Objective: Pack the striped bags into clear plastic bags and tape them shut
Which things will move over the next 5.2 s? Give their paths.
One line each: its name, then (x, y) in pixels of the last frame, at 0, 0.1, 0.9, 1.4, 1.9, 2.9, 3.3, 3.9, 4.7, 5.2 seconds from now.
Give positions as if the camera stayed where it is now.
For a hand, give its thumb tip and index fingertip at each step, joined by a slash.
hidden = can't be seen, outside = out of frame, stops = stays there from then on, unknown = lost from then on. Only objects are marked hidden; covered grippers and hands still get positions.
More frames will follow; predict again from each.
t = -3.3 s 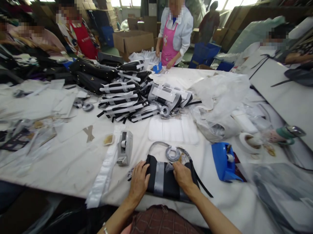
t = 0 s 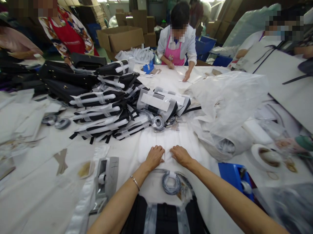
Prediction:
clear plastic bag: (167, 146) (167, 146) (166, 145) (167, 146) (167, 146) (166, 146) (167, 147) (171, 146) (163, 136) (161, 143)
left hand: (164, 160)/(164, 153) (164, 157)/(163, 153) (164, 145)/(163, 151) (165, 146)/(166, 149) (165, 154)/(164, 159) (166, 146)/(167, 151) (169, 163)/(167, 164) (154, 152)/(154, 149) (129, 136)/(128, 131) (139, 144)/(140, 148)
right hand: (173, 155)/(172, 154) (173, 153)/(172, 153) (170, 150)/(171, 153) (170, 151)/(171, 154) (171, 143)/(173, 144) (169, 146)/(173, 147) (174, 136)/(178, 138) (193, 147)/(191, 148) (197, 142)/(200, 141) (184, 149)/(187, 152)

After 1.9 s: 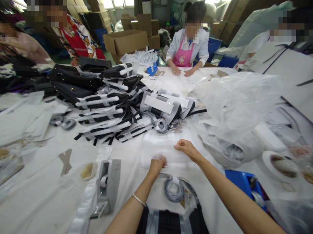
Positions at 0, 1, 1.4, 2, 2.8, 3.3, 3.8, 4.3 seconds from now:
clear plastic bag: (170, 150) (169, 150) (170, 150) (174, 150) (166, 139) (164, 146) (170, 147) (171, 153)
left hand: (168, 157)/(167, 163) (169, 150)/(170, 155) (172, 168)/(170, 169) (156, 155)/(157, 152) (131, 139)/(130, 133) (141, 147)/(142, 151) (145, 156)/(142, 163) (166, 174)/(163, 167)
right hand: (174, 146)/(177, 148) (172, 150)/(177, 151) (177, 139)/(182, 141) (197, 151)/(195, 152) (202, 146)/(205, 146) (187, 154)/(191, 157) (197, 148)/(197, 152) (195, 156)/(198, 154)

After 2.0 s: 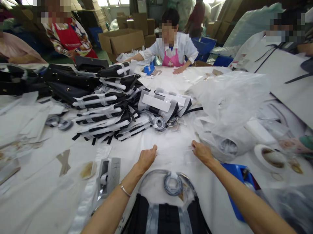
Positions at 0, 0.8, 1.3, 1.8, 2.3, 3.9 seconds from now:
black handbag with grey stripes: (167, 218) (167, 218) (167, 218) (167, 218) (167, 218) (167, 233)
clear plastic bag: (172, 147) (164, 136) (162, 144) (168, 145) (170, 150) (164, 174)
left hand: (155, 153)/(156, 150) (131, 137)/(129, 131) (140, 145)/(141, 148) (144, 154)/(142, 160) (164, 170)/(161, 164) (134, 191)/(134, 186)
right hand: (194, 148)/(193, 148) (198, 142)/(201, 141) (185, 150)/(188, 153) (194, 144)/(194, 148) (192, 152)/(195, 150) (196, 212)/(190, 201)

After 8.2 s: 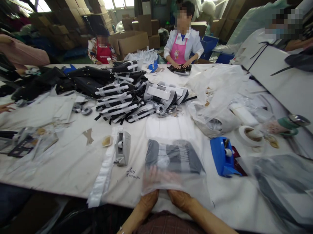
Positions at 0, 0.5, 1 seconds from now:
left hand: (158, 183)/(162, 173) (142, 207)/(146, 206) (148, 138)/(147, 142)
right hand: (169, 188)/(159, 182) (182, 188)/(173, 182) (208, 196)/(204, 183)

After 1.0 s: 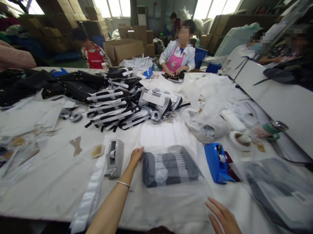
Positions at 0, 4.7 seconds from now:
black handbag with grey stripes: (169, 168) (165, 190)
left hand: (143, 146)/(142, 150) (178, 205)/(180, 186)

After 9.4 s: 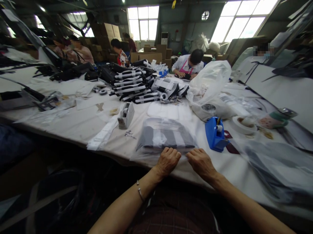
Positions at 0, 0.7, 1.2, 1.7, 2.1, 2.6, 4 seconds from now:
clear plastic bag: (165, 140) (168, 138) (168, 135) (170, 135) (169, 136) stops
left hand: (178, 155)/(178, 156) (140, 154)/(143, 155) (139, 145)/(140, 146) (144, 136)/(143, 138) (140, 135)/(137, 139) (140, 132)/(139, 135) (173, 153)/(173, 141)
right hand: (188, 157)/(187, 159) (200, 156)/(198, 154) (201, 146)/(200, 148) (197, 145)/(197, 149) (196, 146)/(197, 150) (194, 147)/(196, 152) (223, 132)/(223, 136)

